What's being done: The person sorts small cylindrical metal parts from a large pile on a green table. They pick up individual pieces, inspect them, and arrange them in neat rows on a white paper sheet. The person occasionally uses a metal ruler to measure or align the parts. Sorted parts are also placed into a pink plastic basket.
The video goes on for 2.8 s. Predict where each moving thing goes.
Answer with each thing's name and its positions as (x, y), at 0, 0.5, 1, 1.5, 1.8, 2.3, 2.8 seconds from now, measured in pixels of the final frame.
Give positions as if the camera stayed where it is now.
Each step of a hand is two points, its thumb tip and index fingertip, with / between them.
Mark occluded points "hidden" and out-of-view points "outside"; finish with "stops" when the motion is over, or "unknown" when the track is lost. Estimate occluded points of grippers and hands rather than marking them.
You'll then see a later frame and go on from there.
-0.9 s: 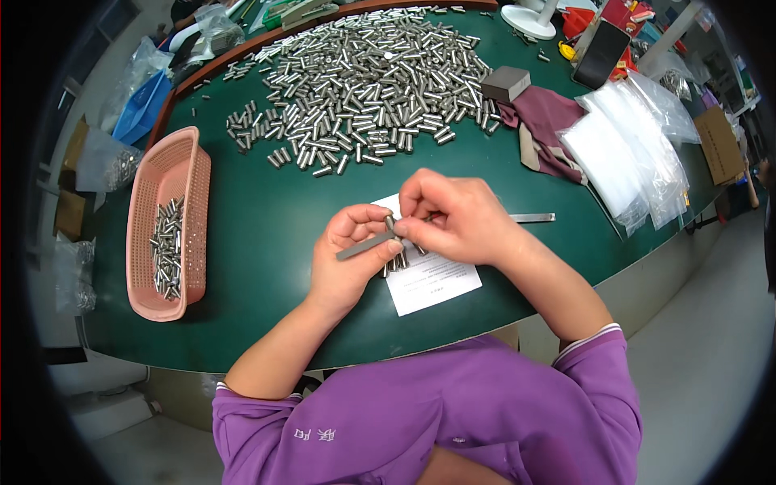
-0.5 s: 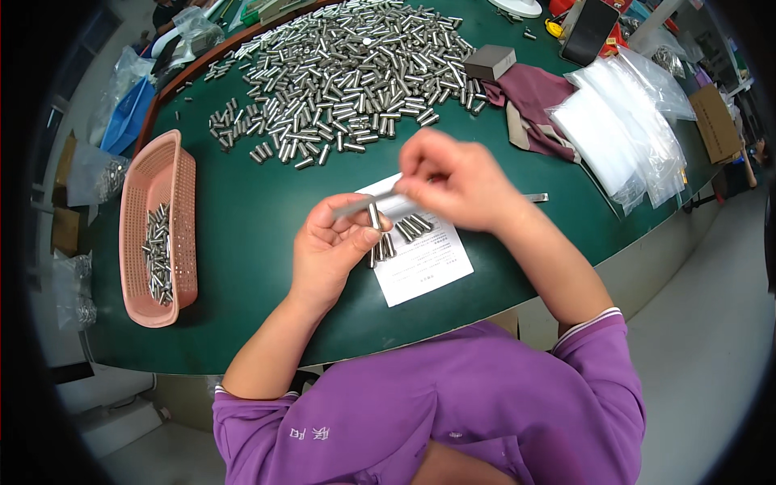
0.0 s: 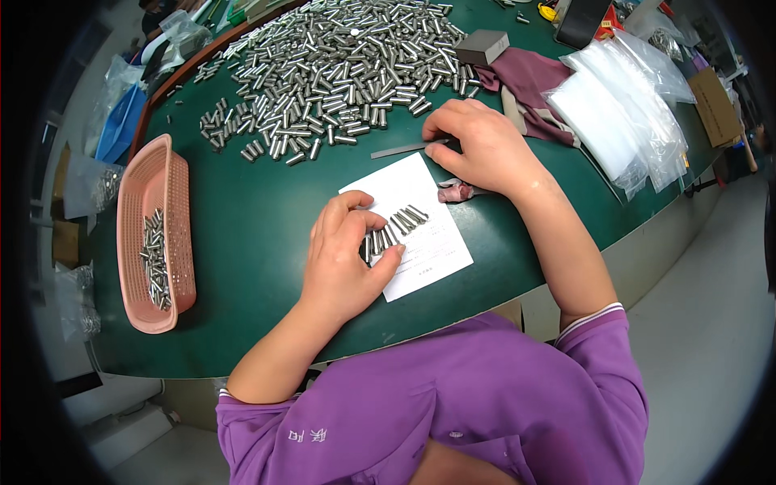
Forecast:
small metal cylinder: (369, 247) (373, 244) (365, 251) (386, 242) (402, 253) (402, 263) (402, 263)
row of small metal cylinders: (399, 228) (400, 226) (392, 233) (409, 216) (408, 221) (400, 229) (400, 229)
left hand: (394, 249)/(376, 229) (328, 250)/(352, 217) (367, 271)/(371, 229) (373, 253)/(390, 219) (393, 263)/(399, 235) (390, 273)/(389, 196) (336, 201)/(317, 153)
right hand: (437, 150)/(436, 138) (435, 222)/(434, 202) (437, 225)/(430, 206) (436, 225)/(418, 192) (431, 222)/(408, 193) (453, 141)/(437, 121) (540, 122)/(549, 102)

